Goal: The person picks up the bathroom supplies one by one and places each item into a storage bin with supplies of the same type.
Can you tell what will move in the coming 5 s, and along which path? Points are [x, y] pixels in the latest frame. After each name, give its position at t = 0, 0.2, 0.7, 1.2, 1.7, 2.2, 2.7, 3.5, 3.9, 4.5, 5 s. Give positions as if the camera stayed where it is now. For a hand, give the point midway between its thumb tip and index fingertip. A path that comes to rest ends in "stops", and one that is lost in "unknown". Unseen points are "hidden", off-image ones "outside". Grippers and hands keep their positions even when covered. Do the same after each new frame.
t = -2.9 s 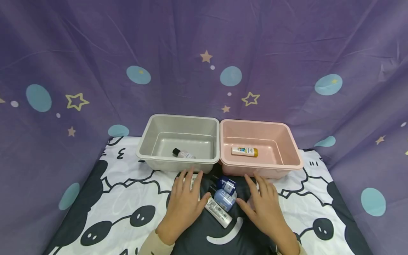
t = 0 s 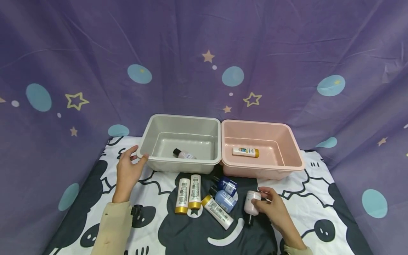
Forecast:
pale pink bottle with black cap: [252, 205] [251, 201] [244, 173] [219, 132] [197, 119] [196, 128] [192, 144] stops
right hand: [251, 194] [250, 190] [245, 163] [219, 122] [196, 111] [193, 120] [194, 124] [212, 129] [231, 156] [235, 182] [230, 186]

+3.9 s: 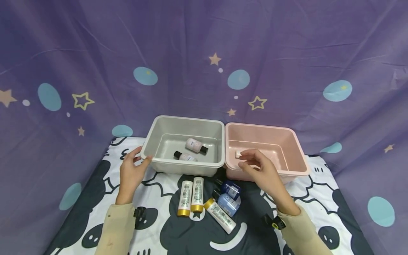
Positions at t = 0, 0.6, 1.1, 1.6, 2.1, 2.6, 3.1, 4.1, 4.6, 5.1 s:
dark blue bottle with black cap: [229, 188] [229, 188] [229, 188] [230, 188] [233, 189] [236, 188] [237, 187] [229, 151] [209, 123] [195, 117]
right hand: [235, 159] [239, 185] [233, 189] [229, 189] [232, 188] [238, 187] [241, 185] [235, 148] [215, 120] [198, 113]

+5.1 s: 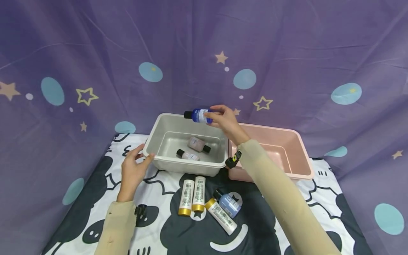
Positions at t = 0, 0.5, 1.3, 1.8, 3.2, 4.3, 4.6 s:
dark blue bottle with black cap: [201, 116] [196, 123] [178, 156] stops
right hand: [203, 111] [196, 117] [203, 115] [224, 139] [232, 199] stops

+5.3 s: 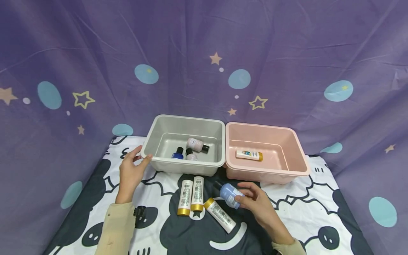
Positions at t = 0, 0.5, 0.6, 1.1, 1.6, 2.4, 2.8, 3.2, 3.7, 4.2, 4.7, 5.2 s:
light blue bottle with black cap: [229, 195] [228, 174] [227, 167] [215, 128] [198, 115] [188, 155] stops
left hand: [140, 150] [140, 150] [140, 150] [141, 149] [141, 150] [141, 150] [141, 150] [141, 150] [141, 150] [141, 150] [140, 151] [139, 165]
right hand: [233, 192] [232, 172] [231, 166] [221, 126] [200, 110] [196, 119] [199, 114] [211, 117] [223, 131] [235, 145] [247, 158] [266, 162]

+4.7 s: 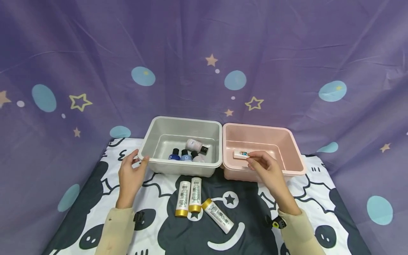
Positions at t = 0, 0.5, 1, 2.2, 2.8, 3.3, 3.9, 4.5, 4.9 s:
white tube with gold cap: [183, 198] [183, 198] [183, 198] [183, 198] [185, 198] [185, 199] [190, 196] [213, 177] [235, 147]
left hand: [137, 153] [137, 166] [159, 181] [176, 192] [179, 193] [180, 193] [186, 189] [209, 170] [230, 141]
right hand: [244, 158] [263, 162] [285, 163] [299, 167] stops

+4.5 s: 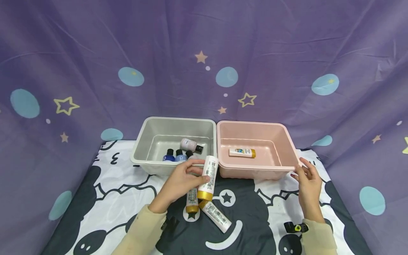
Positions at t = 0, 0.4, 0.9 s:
white tube with gold cap: [208, 178] [229, 146] [255, 128]
left hand: [204, 170] [224, 139] [250, 124]

